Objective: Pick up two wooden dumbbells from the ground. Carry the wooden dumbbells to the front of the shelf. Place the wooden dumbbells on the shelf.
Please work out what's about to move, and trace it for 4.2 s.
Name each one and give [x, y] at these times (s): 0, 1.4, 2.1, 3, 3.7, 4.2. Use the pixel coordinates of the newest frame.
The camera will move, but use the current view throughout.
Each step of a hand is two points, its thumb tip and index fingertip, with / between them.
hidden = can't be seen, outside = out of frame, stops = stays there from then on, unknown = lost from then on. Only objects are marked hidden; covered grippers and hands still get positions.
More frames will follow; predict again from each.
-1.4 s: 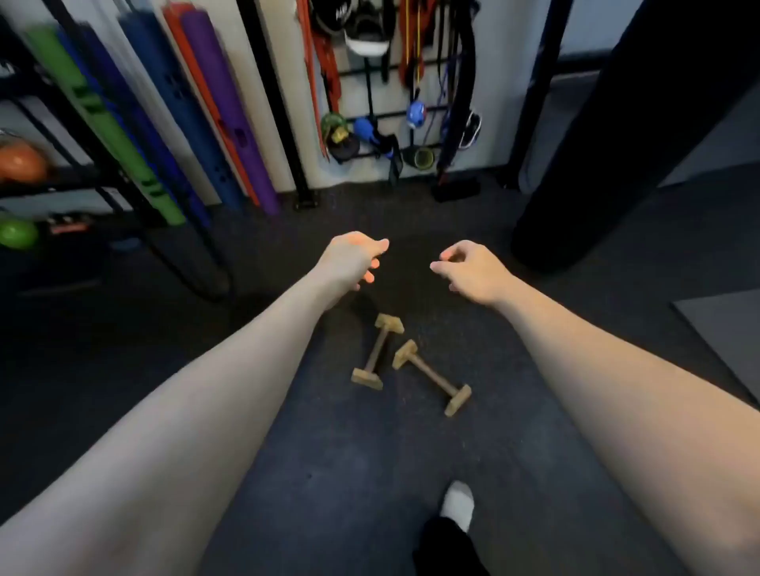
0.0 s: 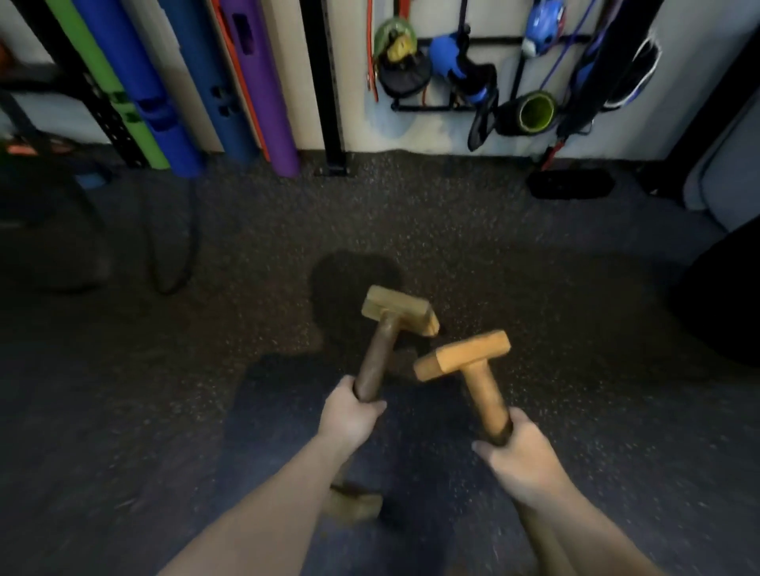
wooden dumbbell: [365, 398] outside outside outside outside [5, 73]
wooden dumbbell: [508, 457] outside outside outside [16, 59] [44, 73]
left hand: [384, 402]/[370, 386] outside outside outside outside [1, 54]/[6, 57]
right hand: [474, 446]/[486, 429] outside outside outside [1, 38]/[6, 44] [33, 54]/[39, 61]

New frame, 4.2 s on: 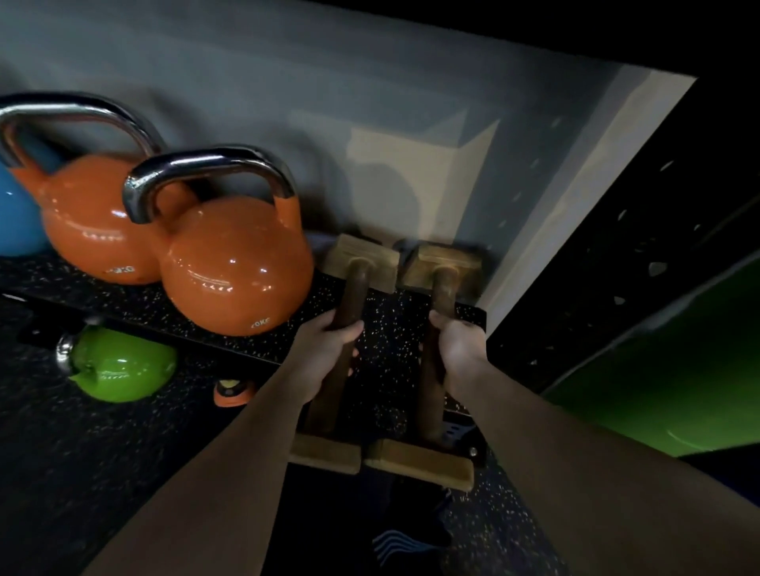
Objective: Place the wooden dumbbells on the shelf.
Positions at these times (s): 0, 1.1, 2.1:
left hand: [363, 325]/[364, 322] [354, 334]/[342, 319] [357, 328]/[338, 313]
right hand: [427, 315]/[426, 323] [409, 342]/[434, 336] [401, 336]/[443, 333]

